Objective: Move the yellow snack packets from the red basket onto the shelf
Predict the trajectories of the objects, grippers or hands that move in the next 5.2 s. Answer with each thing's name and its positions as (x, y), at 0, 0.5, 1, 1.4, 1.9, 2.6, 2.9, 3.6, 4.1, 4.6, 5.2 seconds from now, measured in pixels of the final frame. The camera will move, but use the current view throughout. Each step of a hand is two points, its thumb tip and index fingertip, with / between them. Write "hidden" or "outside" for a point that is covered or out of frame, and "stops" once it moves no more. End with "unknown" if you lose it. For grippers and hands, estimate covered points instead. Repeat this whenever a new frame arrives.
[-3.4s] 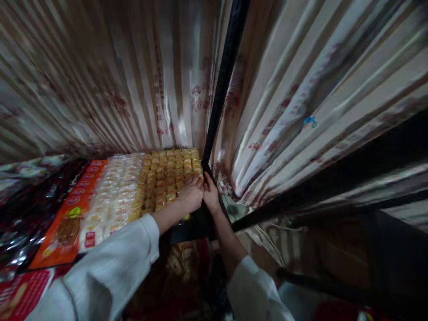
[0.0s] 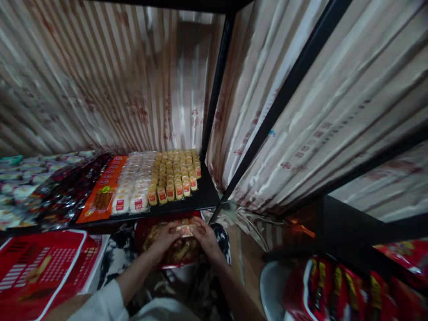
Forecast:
yellow snack packet: (185, 230) (196, 216) (205, 195) (205, 177) (201, 175) (199, 175) (199, 172) stops
left hand: (183, 231)/(181, 230) (195, 224)/(192, 223) (197, 205)/(199, 197) (206, 190)/(205, 184) (205, 188)/(205, 185) (201, 189)/(205, 184) (200, 183)/(203, 178) (199, 181)/(202, 177) (199, 181)/(203, 178) (201, 182)/(201, 178) (204, 183)/(203, 180)
right hand: (191, 229)/(193, 219) (194, 221)/(192, 218) (205, 196)/(208, 188) (205, 180)/(205, 174) (202, 177)/(202, 173) (201, 179)/(202, 172) (202, 179)/(202, 172) (201, 179)/(200, 172) (201, 179)/(201, 170) (201, 180)/(201, 173) (204, 180)/(204, 172)

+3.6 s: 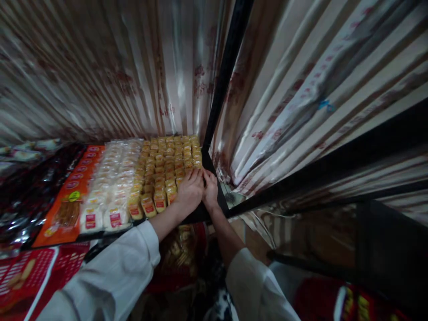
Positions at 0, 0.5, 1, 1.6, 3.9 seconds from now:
left hand: (199, 185)/(203, 176) (199, 184)/(204, 178) (201, 185)/(202, 179) (205, 187)/(205, 181) (149, 253)/(158, 239)

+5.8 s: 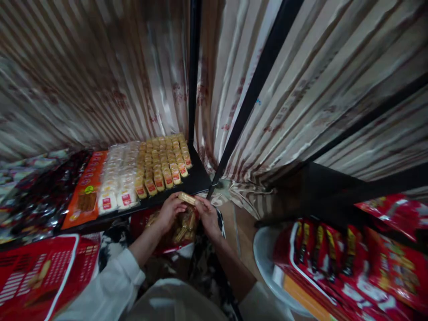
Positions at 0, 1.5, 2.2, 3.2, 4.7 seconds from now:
yellow snack packet: (188, 199) (190, 186) (193, 165) (189, 166) (189, 165)
left hand: (184, 201)/(183, 195) (190, 186)/(192, 175) (194, 177)/(191, 172) (189, 182)/(189, 177) (194, 174)/(194, 170)
right hand: (195, 203)/(194, 199) (192, 193)/(192, 182) (190, 166)/(194, 160) (190, 167)/(191, 163) (199, 154)/(193, 154)

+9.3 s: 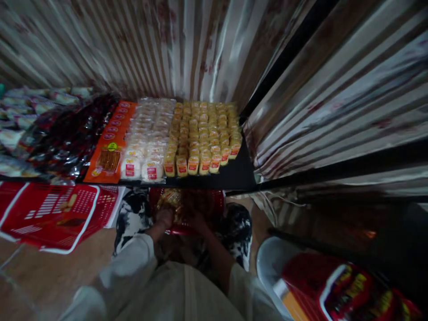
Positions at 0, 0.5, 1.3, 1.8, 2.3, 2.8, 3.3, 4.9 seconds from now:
yellow snack packet: hidden hidden (203, 208) (232, 184) (229, 161) (227, 158) stops
left hand: (171, 220)/(172, 221) (187, 213)/(189, 208) (202, 208)/(207, 197) (225, 191)/(229, 176) (228, 182)/(230, 168) (226, 181)/(230, 169) (223, 180)/(227, 169) (174, 218)/(175, 220)
right hand: (184, 215)/(182, 214) (188, 211)/(186, 206) (209, 215)/(209, 204) (232, 192)/(232, 183) (231, 165)/(231, 159) (228, 166)/(228, 156) (228, 165)/(230, 155) (188, 214)/(184, 214)

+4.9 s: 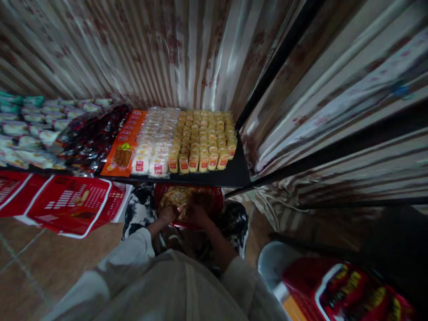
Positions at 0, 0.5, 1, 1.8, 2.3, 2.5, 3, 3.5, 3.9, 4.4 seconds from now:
yellow snack packet: hidden hidden hidden (209, 198) (228, 182) (234, 172) (237, 159) (233, 158) stops
right hand: (189, 211)/(186, 211) (183, 212)/(180, 208) (190, 199)/(191, 200) (213, 200)/(215, 190) (229, 189)/(230, 180) (236, 177)/(238, 169) (238, 163)/(239, 156) (235, 161)/(239, 153) (236, 161)/(234, 155) (237, 162)/(238, 156)

